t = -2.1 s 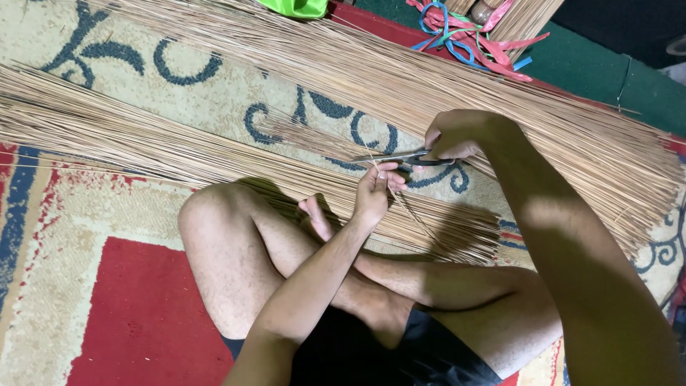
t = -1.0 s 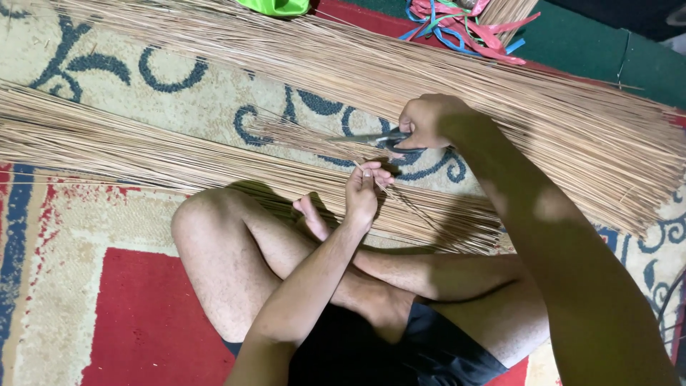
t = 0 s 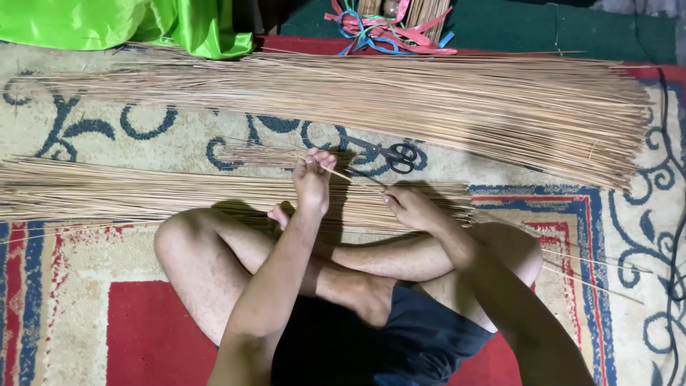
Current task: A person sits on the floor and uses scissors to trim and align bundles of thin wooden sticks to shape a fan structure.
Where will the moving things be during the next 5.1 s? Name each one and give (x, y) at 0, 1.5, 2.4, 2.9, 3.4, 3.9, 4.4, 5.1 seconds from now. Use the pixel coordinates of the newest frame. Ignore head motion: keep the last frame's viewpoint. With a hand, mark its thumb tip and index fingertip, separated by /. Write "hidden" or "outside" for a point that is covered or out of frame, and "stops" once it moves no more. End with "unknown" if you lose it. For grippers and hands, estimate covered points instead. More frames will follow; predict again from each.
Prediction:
pair of thin wooden sticks: (450, 218) (380, 196) hidden hidden hidden hidden hidden hidden
left hand: (306, 157)/(314, 148) (353, 197)/(357, 191) (317, 181)/(321, 177) (314, 179)/(315, 178) (319, 176)/(317, 170) (330, 152)/(327, 149) (338, 151)/(333, 149) (341, 162)/(346, 160)
right hand: (390, 204)/(384, 202) (384, 205)/(381, 204) (403, 186)/(401, 183) (400, 188)/(402, 184) (400, 181)/(402, 174) (381, 137)/(383, 133) (380, 135)/(383, 134) (378, 166)/(378, 161)

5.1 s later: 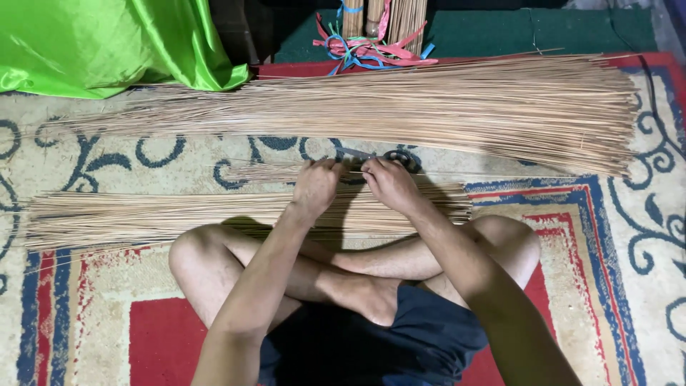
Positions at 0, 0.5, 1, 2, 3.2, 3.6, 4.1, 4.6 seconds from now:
thin wooden stick: (358, 172) (358, 185) (326, 183) (330, 188) hidden hidden hidden hidden
left hand: (333, 175)/(338, 173) (319, 185)/(319, 184) (292, 189)/(293, 188) (325, 195)/(321, 195) (322, 196)/(324, 185) stops
right hand: (368, 176)/(367, 171) (391, 189)/(387, 186) (398, 190)/(396, 187) (401, 193)/(400, 190) (466, 175)/(471, 178) (468, 172)/(472, 176) (472, 174)/(474, 178) (470, 178)/(470, 187)

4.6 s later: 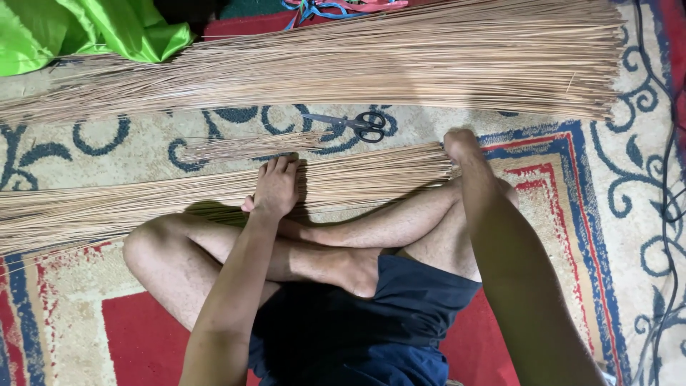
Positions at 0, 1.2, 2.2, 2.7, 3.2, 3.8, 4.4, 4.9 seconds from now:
pair of thin wooden sticks: hidden hidden hidden hidden (309, 146) (326, 164) (319, 162) (308, 158)
left hand: (298, 176)/(298, 165) (296, 170)/(292, 159) (244, 105)/(238, 99) (255, 106)/(251, 93) (292, 152)/(293, 150) (311, 170)/(313, 169) (280, 171)/(278, 171) (270, 165)/(271, 164)
right hand: (451, 137)/(452, 146) (423, 122)/(435, 119) (297, 96)/(295, 90) (307, 99)/(307, 96) (327, 146)/(327, 144) (336, 163)/(337, 162) (369, 160)/(371, 160) (374, 156)/(372, 154)

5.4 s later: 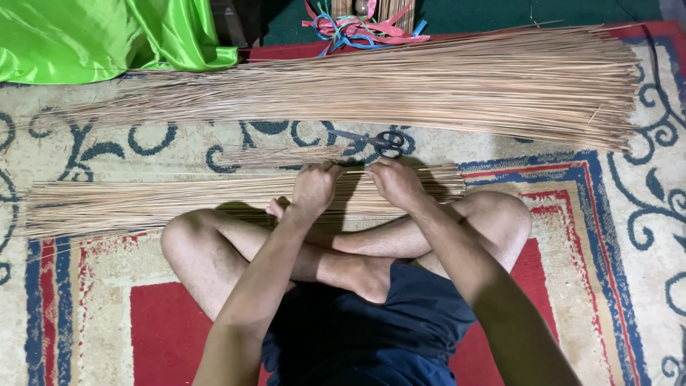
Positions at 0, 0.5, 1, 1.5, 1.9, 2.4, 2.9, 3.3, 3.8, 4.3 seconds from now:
pair of thin wooden sticks: (300, 172) (294, 166) (294, 165) (275, 160) (267, 161) (263, 164) (226, 146) (225, 150) (221, 152) (221, 156)
left hand: (336, 174)/(337, 177) (348, 168)/(347, 167) (343, 172)/(347, 169) (322, 154)/(324, 156) (313, 159)/(315, 163) (310, 161)/(314, 165) (310, 155)/(315, 155) (313, 155)/(316, 156) (315, 155)/(318, 156) (321, 158)/(324, 163)
right hand: (373, 176)/(370, 174) (455, 169)/(450, 167) (451, 172)/(448, 167) (447, 133)/(446, 128) (434, 141)/(452, 127) (435, 139)/(446, 130) (436, 146)/(446, 139) (436, 147)/(447, 141) (438, 149)/(447, 142) (443, 152)/(453, 145)

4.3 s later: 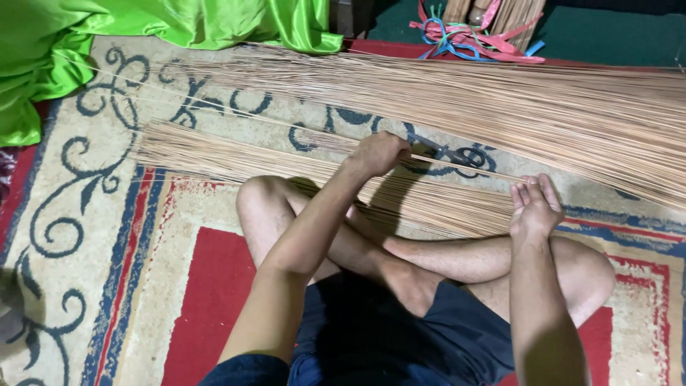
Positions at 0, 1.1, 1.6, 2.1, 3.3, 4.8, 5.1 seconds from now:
pair of thin wooden sticks: (311, 130) (325, 141) (327, 143) (320, 142) (345, 151) (415, 177) (443, 181)
left hand: (404, 154)/(405, 159) (391, 153)/(394, 158) (393, 154)/(394, 159) (393, 156)/(394, 162) (410, 175)/(409, 176) (413, 182)/(415, 180) (405, 179)/(404, 179)
right hand: (536, 177)/(549, 173) (522, 176)/(538, 163) (523, 175)/(543, 164) (528, 176)/(553, 172) (451, 190)/(445, 190) (459, 191)/(454, 190) (473, 193)/(468, 194)

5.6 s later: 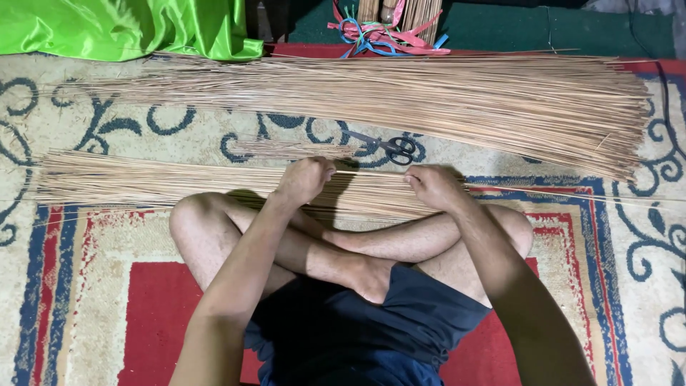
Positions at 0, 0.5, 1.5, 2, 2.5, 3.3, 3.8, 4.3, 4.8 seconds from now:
black-handled scissors: (384, 145) (384, 145) (384, 145) (384, 145) (382, 145) (369, 132) (367, 127) (338, 114) (326, 119)
pair of thin wooden sticks: (429, 180) (453, 190) (466, 182) (465, 181) (449, 191) (393, 203) (383, 198) (381, 192) (370, 185)
left hand: (332, 174)/(331, 175) (354, 177)/(354, 181) (328, 162)/(331, 149) (321, 160)/(325, 150) (322, 163)/(327, 156) (328, 164)/(330, 157) (331, 166)/(332, 159) (332, 165)/(334, 158) (325, 165)/(327, 158)
right hand: (413, 183)/(411, 185) (370, 184)/(369, 187) (360, 170)/(358, 177) (355, 171)/(351, 175) (399, 157)/(401, 145) (383, 150)/(385, 135) (373, 139)/(384, 130) (345, 123)/(367, 113) (335, 113)/(349, 110)

